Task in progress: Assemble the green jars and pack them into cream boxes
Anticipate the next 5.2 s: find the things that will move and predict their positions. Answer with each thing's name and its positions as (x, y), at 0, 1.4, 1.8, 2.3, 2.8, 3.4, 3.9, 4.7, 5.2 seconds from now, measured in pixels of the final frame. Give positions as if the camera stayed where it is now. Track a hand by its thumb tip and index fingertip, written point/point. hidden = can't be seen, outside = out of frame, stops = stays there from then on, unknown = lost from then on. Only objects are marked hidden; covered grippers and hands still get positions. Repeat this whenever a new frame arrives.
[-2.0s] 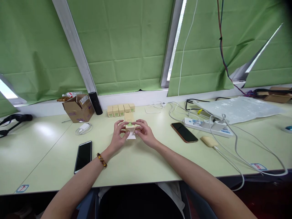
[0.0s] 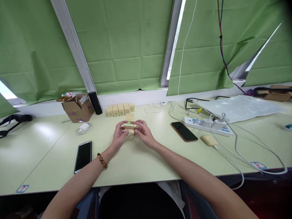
small cream cardboard box: (130, 127) (129, 125) (129, 125) (129, 125) (129, 125) (129, 124) (129, 121) (125, 131) (124, 130)
left hand: (128, 129)/(127, 123) (129, 130)/(127, 124) (129, 130)/(127, 125) (128, 129)/(127, 126) (128, 129)/(128, 127) (127, 128)/(128, 125) (126, 128)/(121, 119) (123, 132)/(120, 121) (129, 133)/(121, 122)
right hand: (134, 129)/(131, 123) (133, 131)/(131, 125) (134, 129)/(131, 125) (133, 129)/(131, 125) (134, 129)/(131, 126) (134, 128)/(131, 125) (134, 135)/(128, 127) (144, 130)/(138, 122) (143, 133)/(138, 123)

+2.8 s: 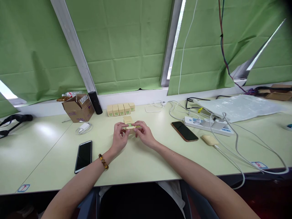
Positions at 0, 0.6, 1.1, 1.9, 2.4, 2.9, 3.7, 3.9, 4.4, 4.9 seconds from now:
small cream cardboard box: (130, 125) (130, 124) (129, 121) (125, 131) (125, 129) (127, 130) (129, 133) (131, 135) stops
small green jar: hidden hidden hidden (138, 130) (138, 130) (138, 129) (140, 121) (139, 121) (135, 125) (134, 130)
left hand: (129, 129)/(128, 127) (127, 128)/(129, 125) (127, 128)/(122, 119) (123, 131)/(120, 121) (129, 133)/(122, 122) (124, 132)/(125, 124) (124, 128)/(126, 123) (128, 130)/(129, 124) (126, 132)/(130, 124) (126, 134)/(130, 123)
right hand: (134, 128)/(131, 126) (134, 128)/(132, 125) (134, 134)/(128, 127) (144, 129)/(139, 122) (143, 133)/(138, 123) (143, 134)/(138, 123) (142, 119)/(140, 121) (142, 121)/(140, 120) (135, 128)/(135, 122) (134, 133)/(135, 128)

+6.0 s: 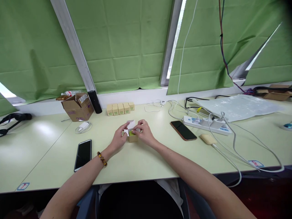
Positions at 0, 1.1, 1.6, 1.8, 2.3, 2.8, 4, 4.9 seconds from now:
left hand: (126, 133)/(129, 123) (124, 131)/(128, 123) (129, 132)/(125, 125) (129, 132)/(124, 125) (128, 131)/(126, 129) (128, 131)/(125, 125) (126, 134)/(127, 132) (125, 135)/(126, 136)
right hand: (133, 131)/(132, 131) (138, 127)/(139, 123) (136, 128)/(138, 123) (135, 128)/(137, 124) (134, 130)/(137, 129) (134, 131)/(132, 133) (135, 134)/(134, 133) (137, 135)/(136, 137)

